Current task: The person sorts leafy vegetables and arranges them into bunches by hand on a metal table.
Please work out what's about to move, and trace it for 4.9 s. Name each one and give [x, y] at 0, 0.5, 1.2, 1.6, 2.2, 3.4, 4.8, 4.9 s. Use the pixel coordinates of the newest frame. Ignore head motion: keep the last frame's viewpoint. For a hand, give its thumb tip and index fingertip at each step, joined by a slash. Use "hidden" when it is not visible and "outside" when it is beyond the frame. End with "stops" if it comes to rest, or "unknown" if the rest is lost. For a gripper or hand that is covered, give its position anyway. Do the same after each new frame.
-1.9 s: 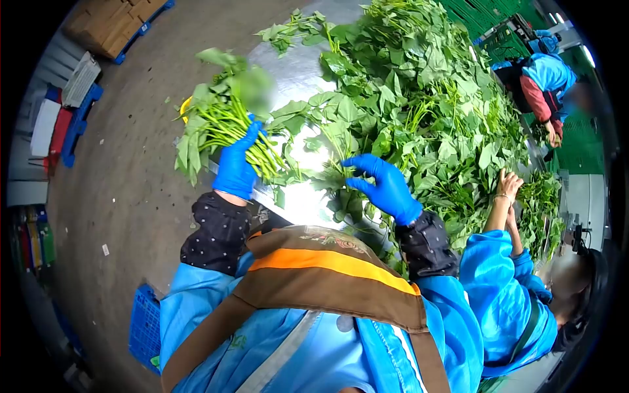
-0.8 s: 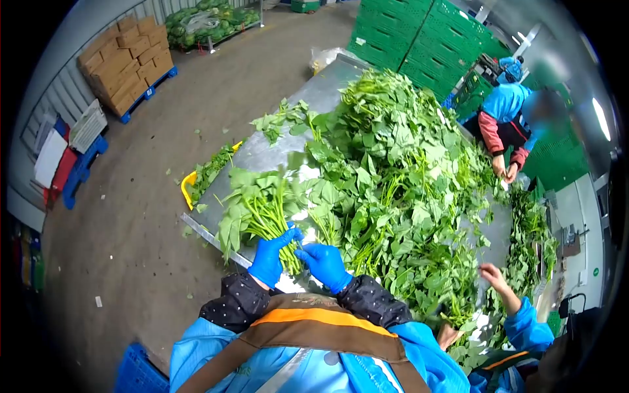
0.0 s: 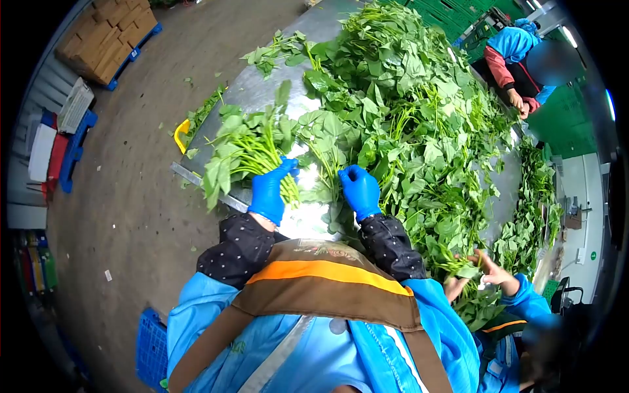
large bunch of leafy stems: [251, 152] [278, 148] [269, 136] [270, 136] [279, 132] [333, 166] [346, 210] [339, 209]
left hand: [286, 162]/[288, 159] [319, 167]/[319, 164] [301, 152]/[302, 143] [298, 145]/[299, 136] [289, 151]/[291, 134] [329, 272]/[341, 243] [373, 195]/[368, 190] [369, 193]/[365, 190]
right hand: [338, 174]/[345, 176] [331, 185]/[335, 180] [361, 191]/[359, 186] [409, 197]/[401, 191] [373, 191]/[382, 183] [344, 212]/[340, 204] [491, 199]/[493, 197] [472, 203]/[476, 199]

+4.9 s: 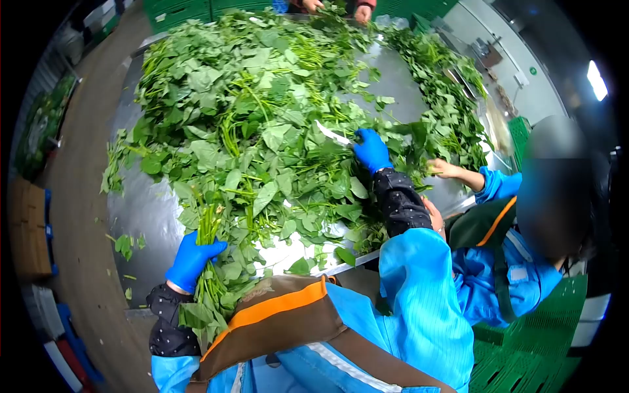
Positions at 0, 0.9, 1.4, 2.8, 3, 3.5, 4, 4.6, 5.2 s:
large bunch of leafy stems: [209, 280] [210, 283] [140, 278] [205, 296] [208, 292] [189, 243] [257, 259] [403, 57] [441, 127]
wooden-handled knife: [341, 140] [255, 227] [287, 223] [275, 205] [266, 208] stops
left hand: [222, 246]/[219, 244] [226, 254]/[218, 248] [180, 263]/[177, 241] [214, 261]/[227, 250] [225, 248]/[238, 219] [215, 225]/[225, 183] [252, 221]/[215, 179] [193, 197]/[194, 182] [201, 231]/[195, 219]
right hand: [356, 141]/[358, 134] [248, 232]/[248, 228] [282, 230]/[282, 227] [275, 217]/[274, 203] [269, 225]/[270, 190] [260, 251]/[251, 205] [232, 261]/[230, 211] [411, 52]/[394, 50] [449, 131]/[455, 126]

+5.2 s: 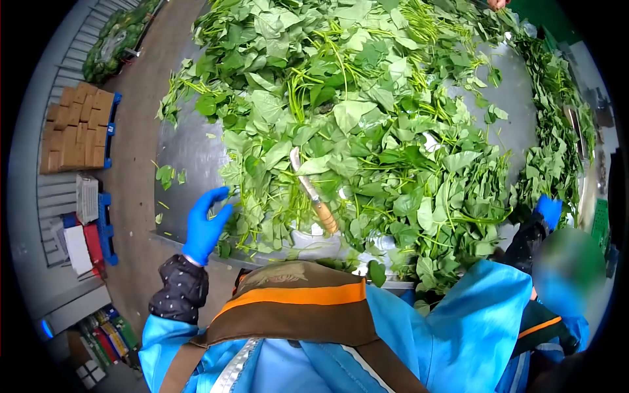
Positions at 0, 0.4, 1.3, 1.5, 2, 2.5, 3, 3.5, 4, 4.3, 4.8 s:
large bunch of leafy stems: [544, 179] [537, 222] hidden hidden hidden hidden hidden hidden hidden hidden hidden
wooden-handled knife: [313, 194] [310, 192] [288, 195] [282, 207] [292, 200] stops
small bunch of leafy stems: hidden hidden hidden hidden hidden hidden hidden [185, 207] [173, 206] [159, 204] [153, 206]
pile of loose leaf scraps: [275, 201] [269, 203] [209, 189] [219, 179] [209, 179] stops
left hand: [226, 206]/[223, 190] [262, 169]/[254, 147] [152, 204]/[134, 187] [186, 200]/[170, 177] [149, 212]/[139, 202] [160, 223]/[155, 214] [173, 206]/[173, 207] [186, 223]/[196, 212] [172, 218]/[183, 213] [171, 216]/[177, 215] [170, 220]/[190, 220]
right hand: [549, 188]/[557, 186] [315, 215]/[330, 210] [275, 203]/[282, 201] [276, 220]/[284, 220] [259, 211]/[261, 201] [250, 215]/[249, 207] [201, 193]/[216, 195] [181, 206]/[184, 202] [179, 209]/[180, 208] [213, 173]/[215, 174] [223, 131]/[234, 132]

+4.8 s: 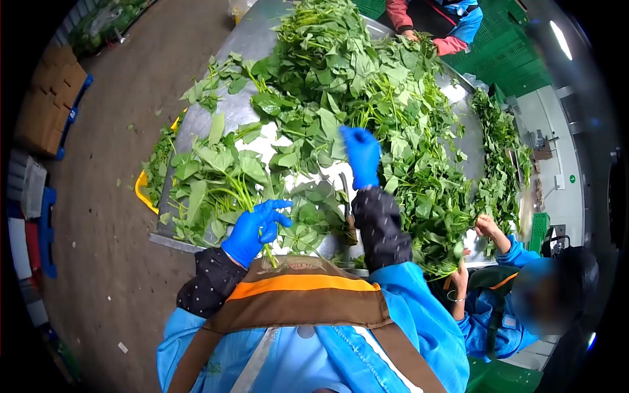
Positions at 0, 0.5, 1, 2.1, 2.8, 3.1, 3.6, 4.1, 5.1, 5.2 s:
small bunch of leafy stems: [234, 185] [209, 184] [221, 190] [203, 194] [239, 198] [260, 189] [499, 159] [495, 201] hidden hidden
pile of loose leaf scraps: [211, 187] [211, 187] [211, 187] [211, 187] [211, 187] [211, 187] [211, 187] [211, 187] [201, 166] [193, 162]
left hand: [269, 201]/[289, 205] [279, 189]/[281, 180] [275, 191]/[284, 193] [229, 177]/[244, 171] [284, 217]/[297, 200] [319, 208]/[328, 194] [330, 214]/[329, 213] [343, 218]/[339, 216] [244, 206]/[241, 182] [230, 201]/[226, 178]
right hand: [342, 131]/[344, 136] [325, 152]/[329, 150] [292, 182]/[292, 181] [295, 207]/[290, 205] [280, 225]/[275, 218] [301, 229]/[301, 215] [504, 180]/[507, 180] [501, 203]/[509, 196] [335, 227]/[350, 200] [334, 225]/[351, 200]

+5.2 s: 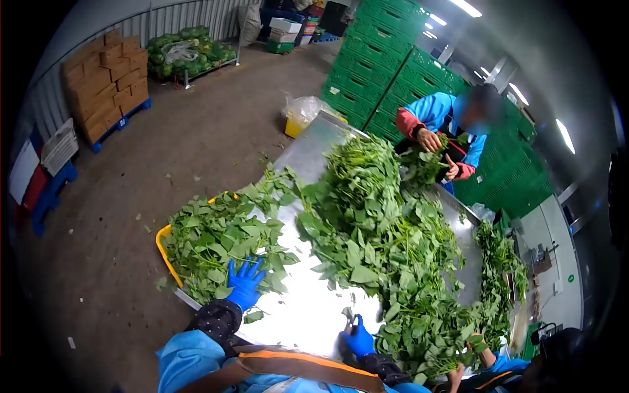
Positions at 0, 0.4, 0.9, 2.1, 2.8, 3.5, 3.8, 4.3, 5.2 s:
wooden-handled knife: [348, 324] [341, 326] [336, 334] [336, 334] [336, 334] [336, 334] [336, 334] hidden hidden
thick bunch of leafy stems: hidden hidden hidden [364, 171] [356, 171] [406, 176] [442, 192] [388, 303] [334, 313]
pile of loose leaf scraps: [224, 244] [190, 226] [197, 227] stops
left hand: [261, 293]/[264, 274] [187, 221]/[190, 200] [247, 251]/[243, 236] [251, 247]/[249, 233] [251, 246]/[249, 234] [251, 247]/[249, 234] [251, 248]/[250, 234] [253, 249]/[253, 236] [349, 289]/[354, 273]
right hand: [342, 333]/[359, 316] [341, 341]/[356, 327] [347, 334]/[357, 321] [373, 191]/[373, 174] [359, 167]/[350, 146] [414, 163]/[420, 151] [470, 187]/[469, 183] [433, 308]/[441, 290] [356, 306]/[354, 293]

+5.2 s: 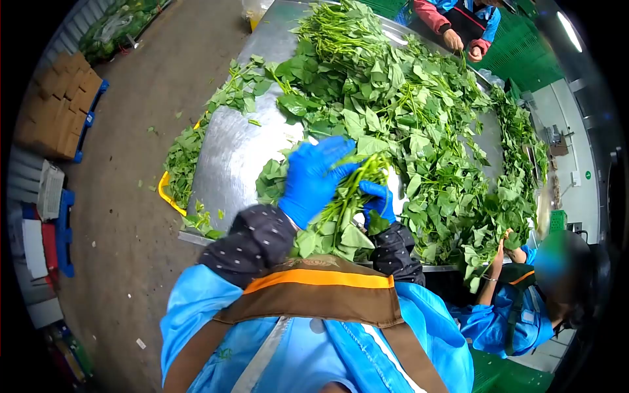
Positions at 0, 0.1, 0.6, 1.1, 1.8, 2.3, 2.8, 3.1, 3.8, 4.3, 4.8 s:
wooden-handled knife: hidden hidden hidden hidden [324, 192] [337, 202] [352, 213] [351, 226] [395, 211] stops
thick bunch of leafy stems: [339, 201] [322, 186] [311, 194] [289, 205] [244, 189] [242, 191] [270, 221] [276, 239] [328, 159] [304, 174] [304, 174]
left hand: [347, 166]/[348, 143] [356, 179]/[354, 152] [342, 228]/[326, 178] [318, 209]/[314, 187] [272, 191]/[271, 180] [272, 182]/[272, 179] [287, 200]/[285, 193] [297, 239]/[311, 202] [340, 213]/[359, 196] [283, 209]/[287, 200] [284, 203]/[276, 202]
right hand: [365, 187]/[359, 170] [349, 190]/[343, 184] [335, 189]/[333, 176] [310, 182]/[312, 160] [334, 214]/[339, 205] [300, 191]/[305, 189] [347, 218]/[348, 208] [349, 227]/[350, 219] [360, 195]/[343, 187] [362, 200]/[363, 188] [362, 186]/[365, 162]

